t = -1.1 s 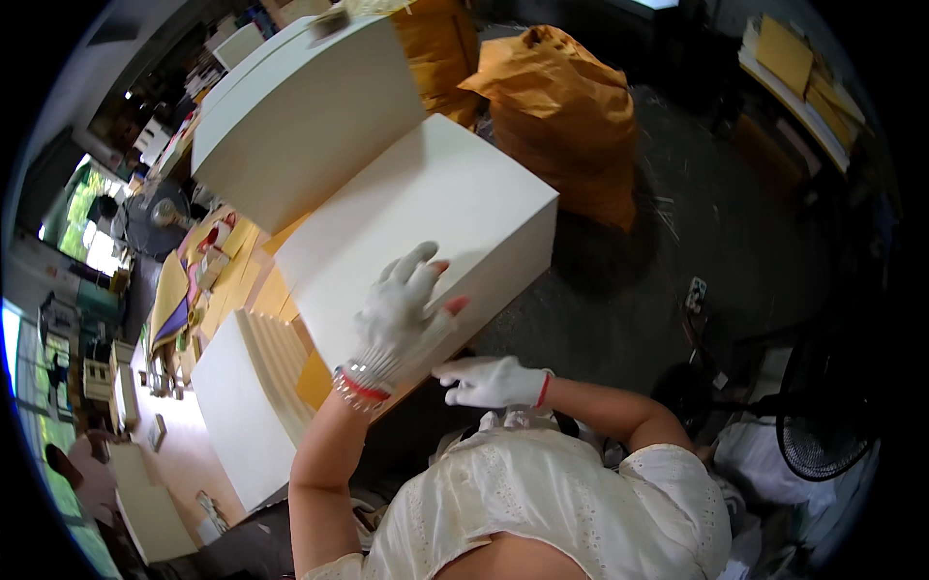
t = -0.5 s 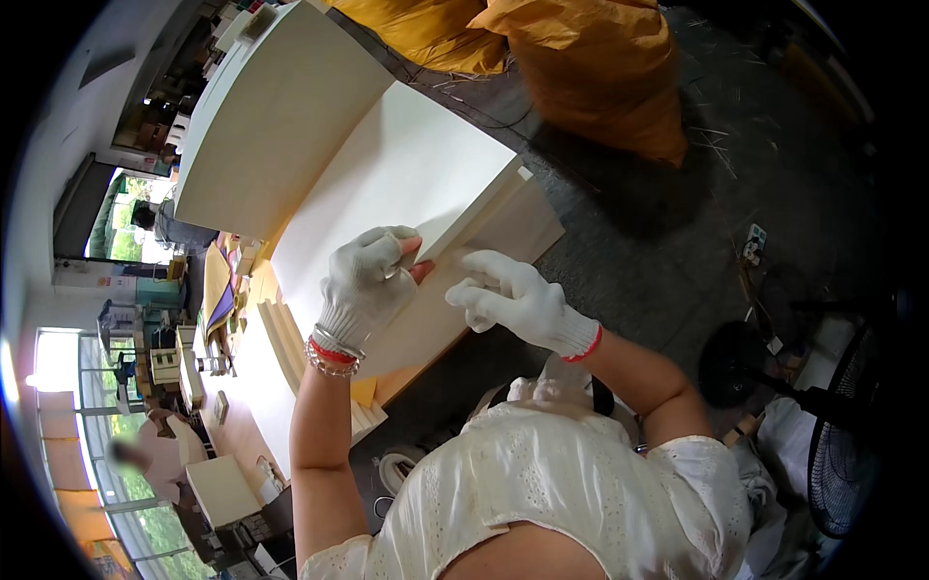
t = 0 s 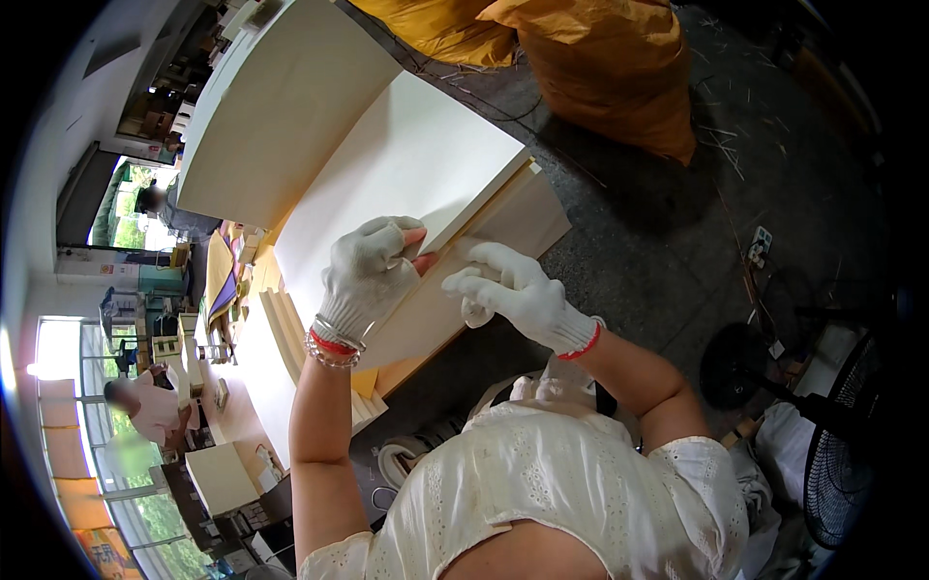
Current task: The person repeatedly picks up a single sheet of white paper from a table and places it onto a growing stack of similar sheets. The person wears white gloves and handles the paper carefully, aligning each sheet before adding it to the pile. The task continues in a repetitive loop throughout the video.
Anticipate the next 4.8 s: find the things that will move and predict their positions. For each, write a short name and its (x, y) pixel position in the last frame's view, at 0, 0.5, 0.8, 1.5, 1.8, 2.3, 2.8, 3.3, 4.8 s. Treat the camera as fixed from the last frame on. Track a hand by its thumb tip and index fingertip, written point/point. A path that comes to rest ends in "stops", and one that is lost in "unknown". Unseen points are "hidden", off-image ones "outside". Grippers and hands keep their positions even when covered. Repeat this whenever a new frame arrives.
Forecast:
bundle of white paper sheets: (395, 196) (325, 226) (197, 250) (154, 367) (219, 388) (277, 376) (260, 406) (264, 410) (263, 385)
left hand: (426, 260)/(418, 236) (397, 254)/(381, 213) (222, 294)/(210, 298) (198, 401)/(175, 412) (236, 351)/(204, 346) (258, 384)/(259, 379) (312, 456)/(289, 444) (306, 456)/(296, 449) (431, 268)/(422, 256)
right hand: (464, 289)/(458, 257) (426, 277)/(407, 242) (359, 370)/(337, 353) (296, 407)/(274, 367) (297, 397)/(287, 373) (311, 398)/(326, 358) (340, 433)/(314, 408) (345, 427)/(317, 411) (484, 315)/(489, 307)

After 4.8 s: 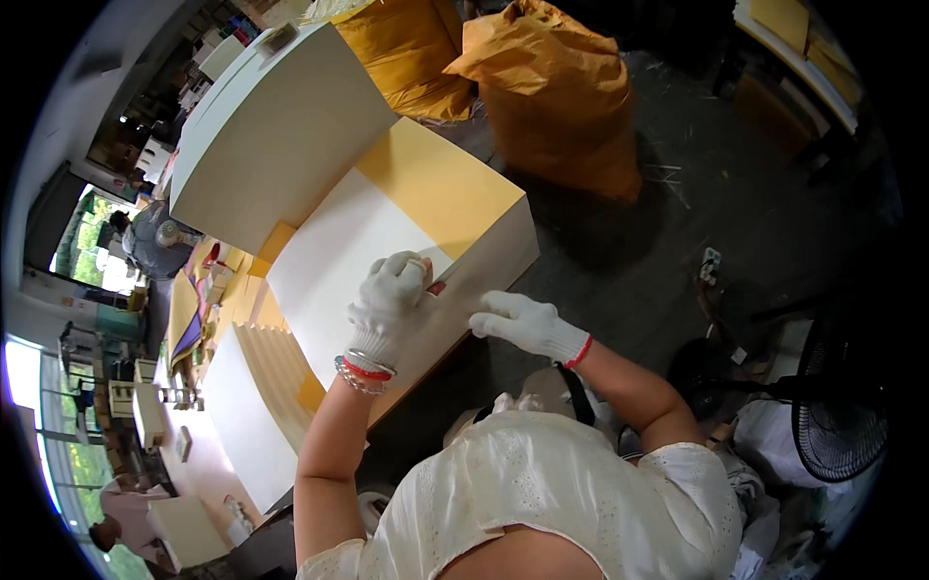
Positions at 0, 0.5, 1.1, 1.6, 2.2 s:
left hand: (427, 282)/(420, 269) (417, 290)/(411, 265) (499, 233)/(484, 177) (486, 239)/(498, 201) (488, 243)/(500, 205)
right hand: (474, 327)/(476, 323) (460, 314)/(441, 297) (525, 318)/(505, 304) (536, 307)/(521, 298) (537, 298)/(522, 296)

